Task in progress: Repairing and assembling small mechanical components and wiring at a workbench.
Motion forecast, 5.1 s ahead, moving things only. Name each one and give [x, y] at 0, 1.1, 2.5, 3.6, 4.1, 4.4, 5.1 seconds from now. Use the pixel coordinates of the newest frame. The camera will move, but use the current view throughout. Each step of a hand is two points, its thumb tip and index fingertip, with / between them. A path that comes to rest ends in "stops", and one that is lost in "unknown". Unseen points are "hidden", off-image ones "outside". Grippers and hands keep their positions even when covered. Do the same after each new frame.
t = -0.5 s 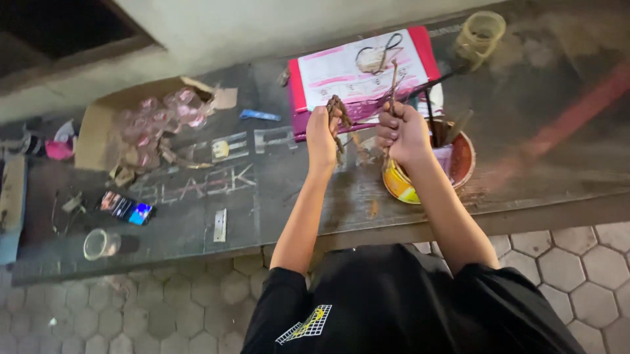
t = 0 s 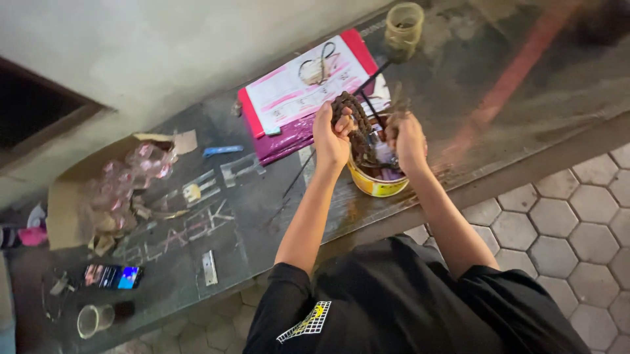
brown twisted rope bundle: [355, 126] [402, 127] [392, 159] stops
thin black rod: [298, 175] [298, 175] [282, 175] [273, 133] [311, 128] [352, 120] [393, 140]
left hand: [325, 105]/[338, 109] [372, 111]/[382, 114] [237, 202]/[244, 194] [269, 149]/[286, 143] [288, 149]/[292, 146] [331, 155]/[336, 150] [371, 138]/[372, 134]
right hand: [399, 119]/[392, 121] [412, 124]/[409, 116] [301, 164]/[298, 160] [291, 119]/[284, 116] [328, 118]/[326, 110] [362, 108]/[363, 101] [390, 152]/[391, 138]

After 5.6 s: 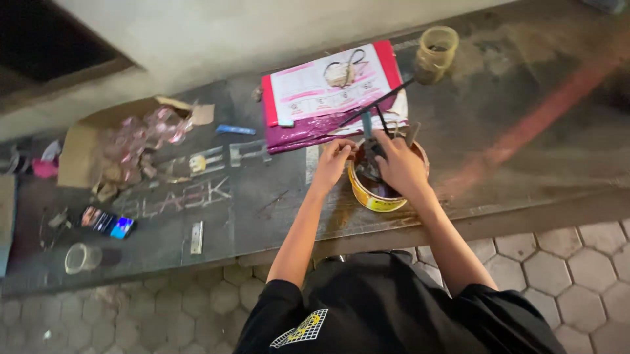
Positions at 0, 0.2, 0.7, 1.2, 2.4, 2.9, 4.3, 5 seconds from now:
white electrical component with black cable: [339, 74] [339, 74] [339, 74] [344, 78] [270, 121] [276, 148] [312, 163] [393, 190]
left hand: [348, 146]/[354, 145] [323, 149]/[328, 146] [279, 136]/[285, 132] [273, 120]/[280, 117] [258, 126]/[262, 120] [264, 151]/[284, 150] [307, 169]/[288, 139] [374, 191]/[370, 154]
right hand: [376, 160]/[373, 131] [364, 152]/[370, 127] [309, 130]/[316, 113] [340, 86]/[371, 71] [295, 119]/[285, 114] [290, 155]/[299, 132] [334, 167]/[334, 141] [396, 187]/[400, 166]

